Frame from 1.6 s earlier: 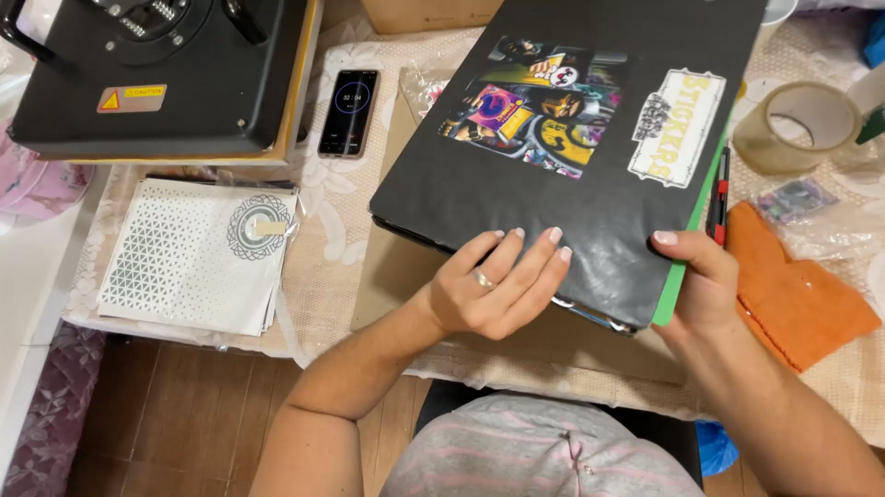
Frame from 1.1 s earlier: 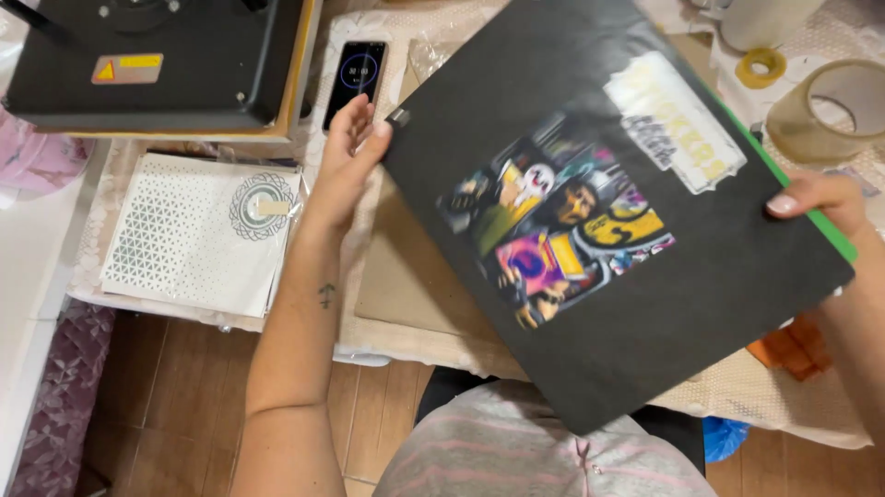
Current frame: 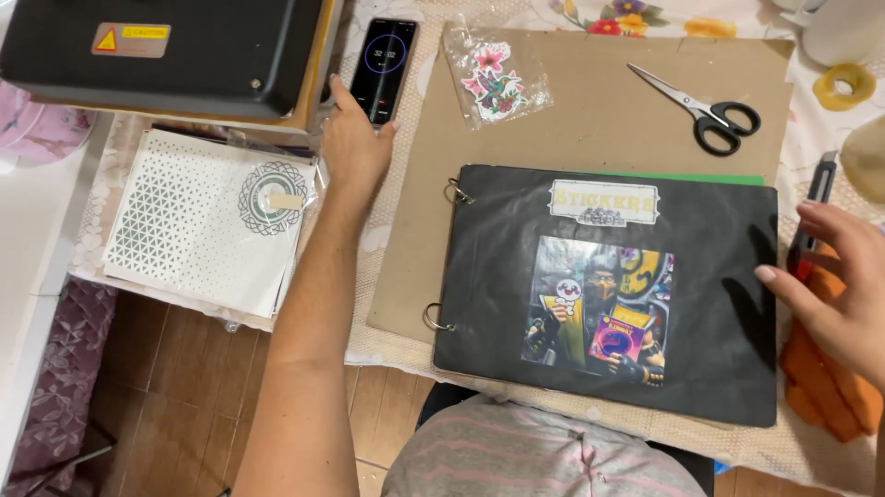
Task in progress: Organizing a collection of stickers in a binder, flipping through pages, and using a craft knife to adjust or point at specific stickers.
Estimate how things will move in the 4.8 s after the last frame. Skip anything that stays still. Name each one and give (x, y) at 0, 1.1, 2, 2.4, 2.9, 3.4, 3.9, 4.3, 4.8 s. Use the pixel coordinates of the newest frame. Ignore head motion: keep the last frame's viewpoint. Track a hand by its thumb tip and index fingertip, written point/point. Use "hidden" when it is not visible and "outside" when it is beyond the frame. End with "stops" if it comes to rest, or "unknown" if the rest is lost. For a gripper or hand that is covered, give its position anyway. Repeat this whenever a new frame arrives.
black ring binder of stickers: (608, 293) (691, 238) (479, 266) (456, 288) (448, 266) (460, 281) (481, 248) (499, 240) (503, 245)
smartphone showing a timer: (382, 69) (379, 41) stops
left hand: (394, 123)/(330, 77) (543, 161)/(524, 118) (255, 365)/(187, 376) (239, 416)/(153, 445) (248, 374)/(142, 391) (221, 398)/(144, 408) (258, 289)/(211, 287) (407, 226)/(408, 199) (476, 169)/(480, 169)
right hand: (768, 272)/(805, 209) outside (697, 342)/(689, 245) (464, 226)/(471, 220) (461, 184)/(472, 187) (456, 216)/(464, 204) (474, 172)/(483, 158) (515, 180)/(509, 170) (503, 180)/(507, 174)

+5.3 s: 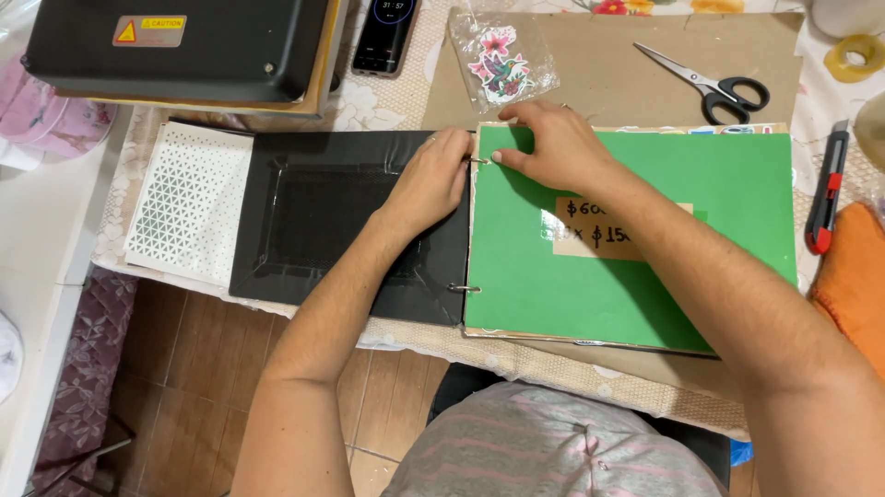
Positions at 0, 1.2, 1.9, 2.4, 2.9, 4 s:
left hand: (462, 163)/(465, 159) (478, 163)/(478, 149) (468, 175)/(475, 120) (464, 172)/(463, 170) (480, 163)/(483, 165) (470, 282)/(471, 283)
right hand: (497, 157)/(501, 117) (494, 168)/(501, 163) (489, 180)/(494, 167) (484, 168)/(489, 163) (491, 176)/(498, 168) (499, 298)/(501, 280)

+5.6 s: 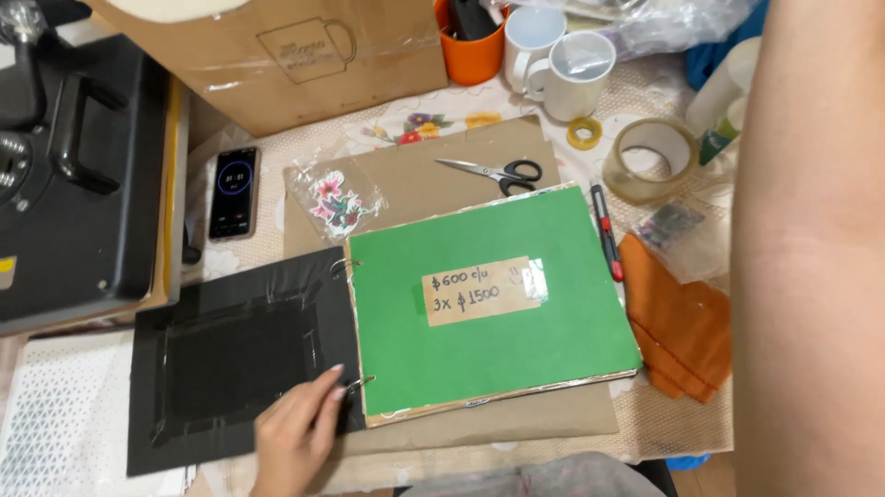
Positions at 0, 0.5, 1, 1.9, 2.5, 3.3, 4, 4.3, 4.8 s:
left hand: (344, 390)/(347, 372) (496, 412)/(500, 372) (480, 390)/(485, 391) (229, 445)/(233, 460) (531, 418)/(519, 362) (260, 426)/(262, 449) (281, 462)/(274, 476) (210, 458)/(207, 468) (208, 452)/(198, 466)

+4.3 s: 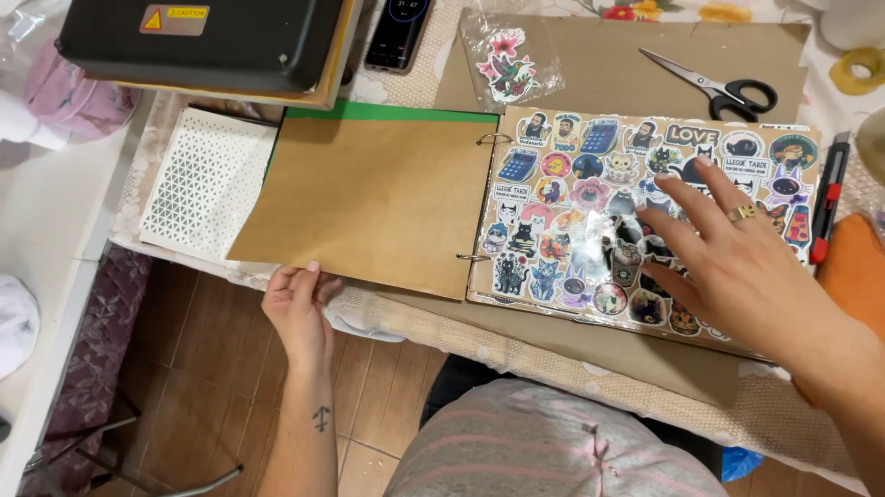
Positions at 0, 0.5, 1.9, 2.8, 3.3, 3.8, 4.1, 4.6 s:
black ring binder of stickers: (505, 214) (501, 215) (517, 221) (506, 219) (514, 220) (525, 207) (540, 219) (533, 226)
left hand: (315, 264)/(310, 271) (310, 260)/(298, 268) (558, 258)/(613, 235) (603, 327)/(604, 317) (617, 339)/(616, 324) (625, 326)/(628, 311) (631, 313)/(635, 303) (641, 349)/(643, 325)
right hand: (646, 270)/(644, 214) (690, 348)/(685, 260) (785, 231)/(794, 222) (804, 393)/(761, 333) unknown

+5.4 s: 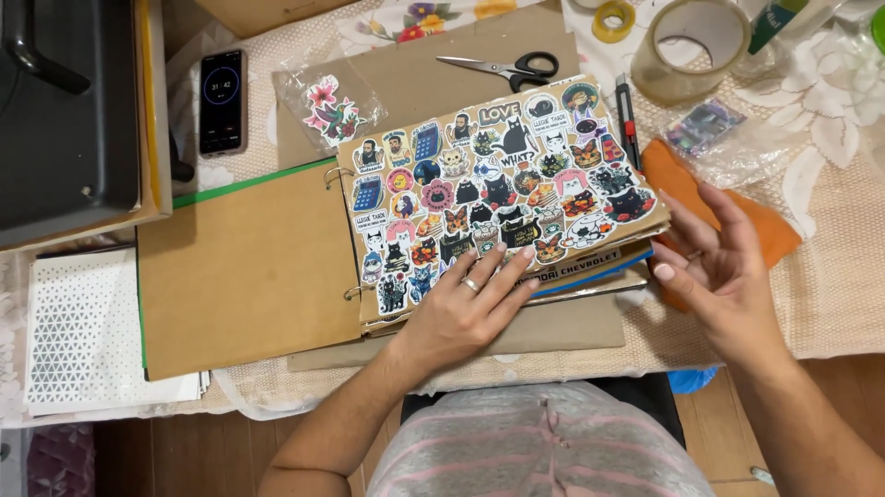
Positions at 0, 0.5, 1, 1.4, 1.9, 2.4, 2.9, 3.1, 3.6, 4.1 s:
left hand: (519, 297)/(531, 280) (520, 310)/(525, 276) (511, 293)/(529, 278) (515, 297)/(529, 282) (522, 301)/(529, 284) (525, 287)/(519, 286) (535, 302)/(509, 296) (542, 311)/(506, 297) (497, 264)/(498, 254) (502, 264)/(513, 250)
right hand: (665, 269)/(701, 189) (664, 272)/(700, 192) (664, 270)/(700, 191) (660, 270)/(686, 200) (661, 266)/(684, 204) (665, 247)/(675, 206) (623, 267)/(640, 236) (649, 252)/(655, 195) (658, 216)/(656, 168) (622, 120)/(561, 137)

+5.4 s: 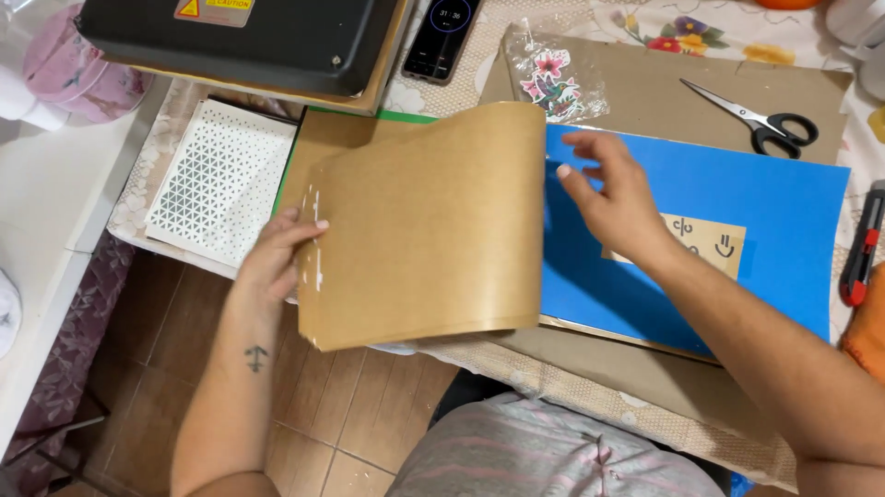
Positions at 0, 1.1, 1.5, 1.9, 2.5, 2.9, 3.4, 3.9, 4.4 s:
black ring binder of stickers: (546, 235) (527, 241) (531, 236) (544, 234) (545, 238) (546, 230) (546, 238) stops
left hand: (336, 225)/(317, 202) (296, 156)/(269, 128) (497, 284)/(504, 276) (511, 288)/(518, 291) (512, 286)/(517, 284) (511, 281)/(515, 273) (505, 287)/(504, 281) (530, 158)/(526, 158) (534, 169)/(531, 161)
right hand: (560, 173)/(561, 140) (523, 158)/(525, 154) (528, 165)/(533, 158) (529, 166)/(529, 161) (535, 165)/(531, 158) (544, 169)/(549, 161) (544, 168)/(545, 157) (558, 152)/(553, 129) (548, 166)/(545, 152)

